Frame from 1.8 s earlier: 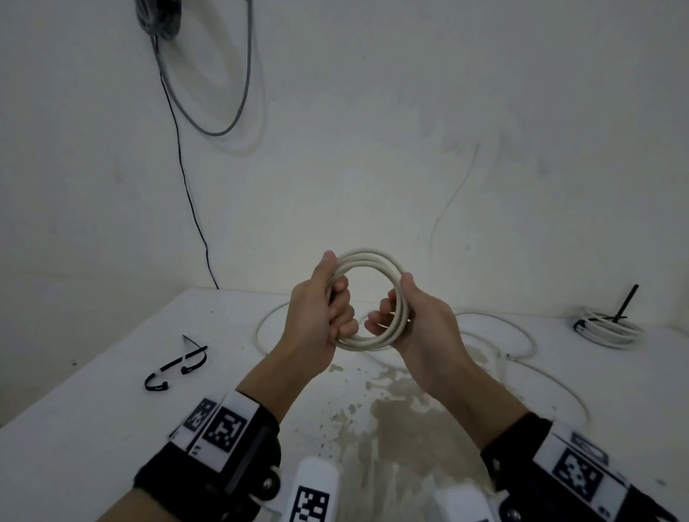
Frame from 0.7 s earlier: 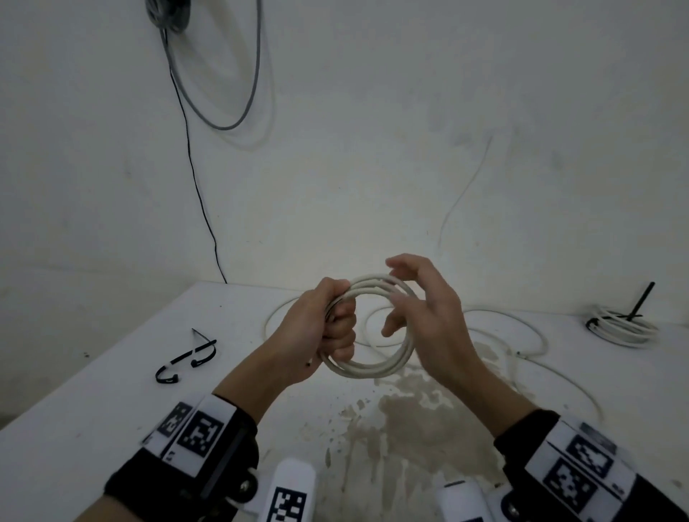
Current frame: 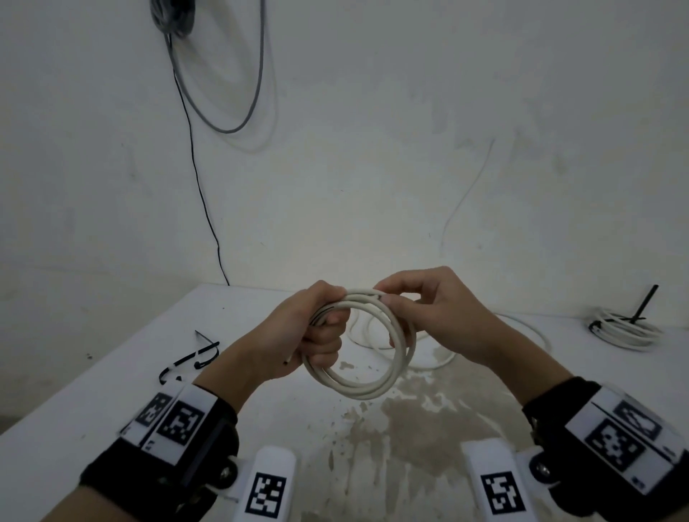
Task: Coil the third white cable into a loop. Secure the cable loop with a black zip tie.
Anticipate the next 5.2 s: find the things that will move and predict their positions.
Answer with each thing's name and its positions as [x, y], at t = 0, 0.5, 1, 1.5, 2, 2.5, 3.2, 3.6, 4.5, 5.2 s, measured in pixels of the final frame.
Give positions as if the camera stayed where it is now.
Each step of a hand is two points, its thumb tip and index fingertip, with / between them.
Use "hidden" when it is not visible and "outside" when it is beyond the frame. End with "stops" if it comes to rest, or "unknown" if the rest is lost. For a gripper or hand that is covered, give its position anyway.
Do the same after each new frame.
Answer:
white cable: [358, 343] [376, 346] [379, 353] [375, 315] [376, 315] [303, 348] [184, 441] [145, 447] [219, 362] [374, 355]
black zip tie: [179, 363] [179, 363] [179, 363] [179, 363] [179, 363] [179, 363] [179, 363] [179, 363] [218, 314] [379, 322]
left hand: [340, 292]/[326, 321] [362, 284]/[344, 313] [366, 290]/[353, 325] [345, 252]/[359, 292] [342, 260]/[367, 298] [275, 301]/[258, 335] [176, 355]/[161, 401] [143, 385]/[130, 413] [210, 314]/[230, 340] [382, 288]/[380, 329]
right hand: [377, 296]/[367, 300] [398, 292]/[372, 319] [378, 291]/[371, 321] [385, 263]/[385, 291] [406, 259]/[401, 290] [315, 316]/[316, 316] [172, 371]/[199, 393] [194, 352]/[185, 357] [230, 328]/[220, 324] [366, 337]/[376, 330]

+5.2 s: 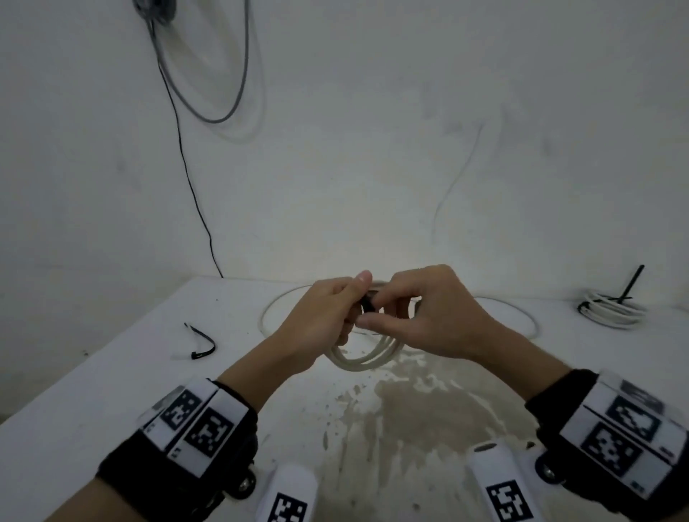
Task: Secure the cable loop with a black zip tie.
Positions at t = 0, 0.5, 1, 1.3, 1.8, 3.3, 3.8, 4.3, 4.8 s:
white cable: [364, 336] [370, 310] [362, 316] [364, 312] [370, 329] [370, 345] [371, 335] [380, 327] [374, 333]
black zip tie: [367, 303] [374, 287] [360, 292] [351, 278] [359, 286] [338, 287] [363, 279] stops
left hand: [369, 270]/[369, 310] [361, 243]/[354, 278] [349, 244]/[343, 280] [336, 250]/[334, 276] [342, 279]/[325, 286] [346, 272]/[334, 308] [353, 272]/[371, 276] [350, 264]/[377, 264] [366, 275]/[371, 281]
right hand: [354, 317]/[364, 310] [404, 283]/[389, 275] [374, 311]/[353, 263] [363, 285]/[352, 274] [353, 262]/[343, 276] [341, 288]/[339, 299] [370, 281]/[377, 290] [378, 289]/[380, 273] [373, 286]/[395, 271]

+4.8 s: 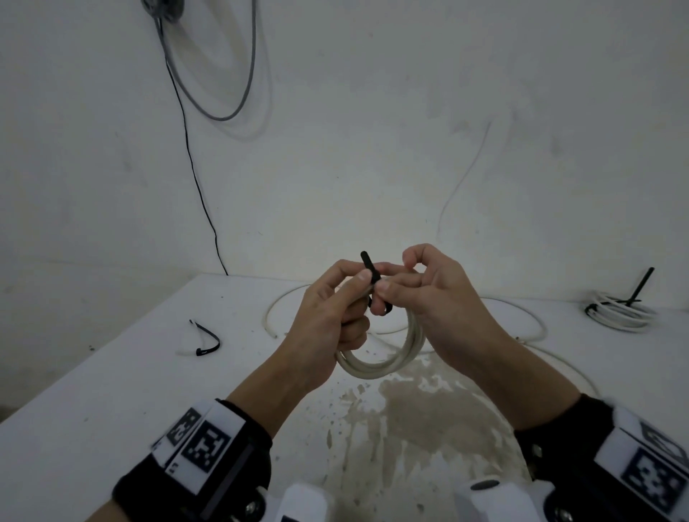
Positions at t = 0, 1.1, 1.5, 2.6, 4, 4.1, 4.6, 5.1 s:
white cable: [380, 332] [377, 344] [386, 352] [405, 346] [380, 344] [384, 348] [394, 359] [392, 327]
black zip tie: [374, 276] [376, 293] [394, 270] [367, 285] [366, 266] [363, 267] [377, 275] [347, 266]
left hand: [372, 273]/[378, 279] [375, 275]/[390, 292] [380, 291]/[398, 304] [373, 296]/[385, 298] [382, 292]/[372, 301] [381, 290]/[367, 306] [387, 292]/[373, 310] [367, 272]/[350, 294]
right hand: [379, 284]/[402, 269] [373, 263]/[376, 264] [401, 230]/[406, 233] [398, 282]/[424, 317] [396, 292]/[390, 306] [395, 295]/[382, 312] [402, 303]/[398, 334] [407, 266]/[443, 314]

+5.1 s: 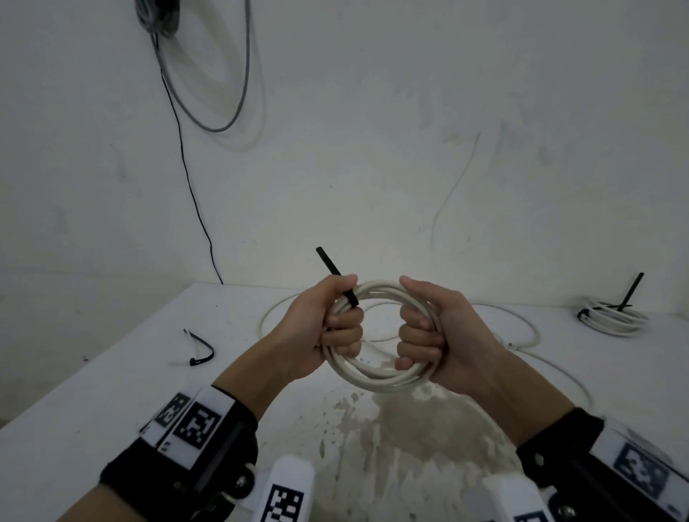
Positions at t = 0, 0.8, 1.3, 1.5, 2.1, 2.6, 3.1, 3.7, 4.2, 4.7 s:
white cable: [382, 336] [377, 290] [375, 315] [366, 327] [378, 325] [377, 341] [392, 346] [407, 342] [419, 340] [391, 296]
black zip tie: [337, 276] [311, 280] [315, 283] [316, 279] [340, 267] [381, 262] [409, 255] [432, 286] [437, 279] [361, 243]
left hand: [357, 281]/[341, 303] [337, 268]/[346, 294] [333, 275]/[340, 311] [326, 270]/[322, 308] [331, 268]/[366, 309] [384, 304]/[399, 291] [401, 296]/[419, 303] [421, 322]/[431, 331] [419, 306]/[423, 305] [335, 257]/[357, 285]
right hand: [396, 276]/[431, 322] [351, 319]/[361, 330] [342, 364]/[351, 374] [374, 324]/[395, 312] [413, 283]/[402, 326] [364, 276]/[359, 280] [398, 243]/[383, 262] [414, 270]/[418, 280] [436, 238]/[425, 259] [432, 267]/[414, 288]

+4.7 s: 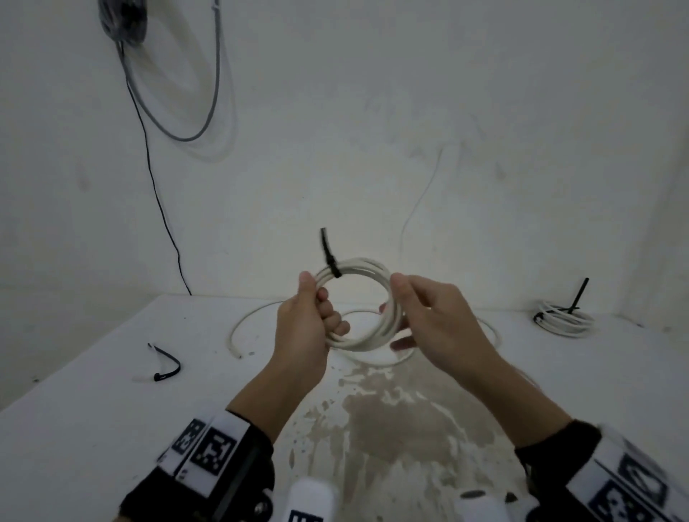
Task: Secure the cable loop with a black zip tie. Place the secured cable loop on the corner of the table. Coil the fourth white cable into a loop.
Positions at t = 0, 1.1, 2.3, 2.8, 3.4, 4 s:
white cable: [357, 305] hidden [566, 309] stops
black zip tie: [328, 254] hidden [577, 289] stops
white cable: [382, 365] [382, 365] hidden [416, 302] [379, 349] [322, 399]

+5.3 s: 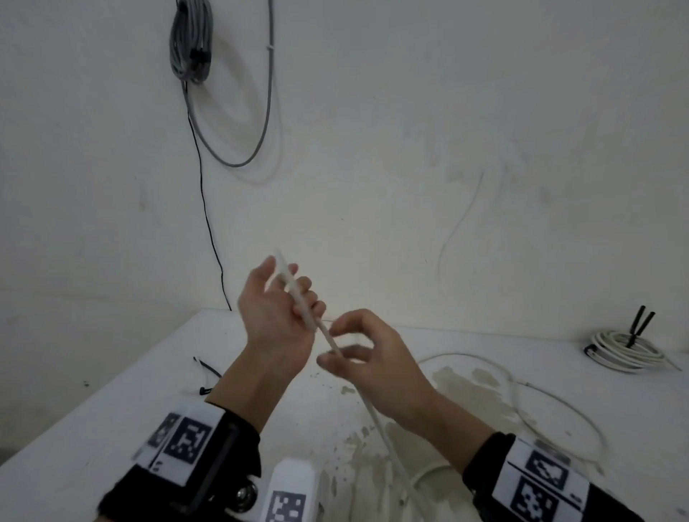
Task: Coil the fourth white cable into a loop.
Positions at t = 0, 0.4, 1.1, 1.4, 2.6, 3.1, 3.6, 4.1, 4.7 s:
white cable: [377, 422] [345, 349] [373, 383] [374, 380] [415, 356] [376, 398] [317, 366] [323, 380] [326, 354]
left hand: [278, 259]/[300, 270] [299, 271]/[291, 241] [338, 297]/[324, 255] [314, 270]/[330, 309] [351, 294]/[341, 340] [323, 268]/[349, 311] [304, 295]/[299, 313] [316, 312]/[321, 334] [312, 275]/[311, 298]
right hand: [321, 350]/[329, 333] [328, 388]/[344, 318] [385, 334]/[390, 362] [383, 332]/[389, 360] [388, 290]/[377, 299] [341, 274]/[317, 271] [331, 303]/[339, 281] [374, 287]/[391, 319] [345, 350]/[354, 328]

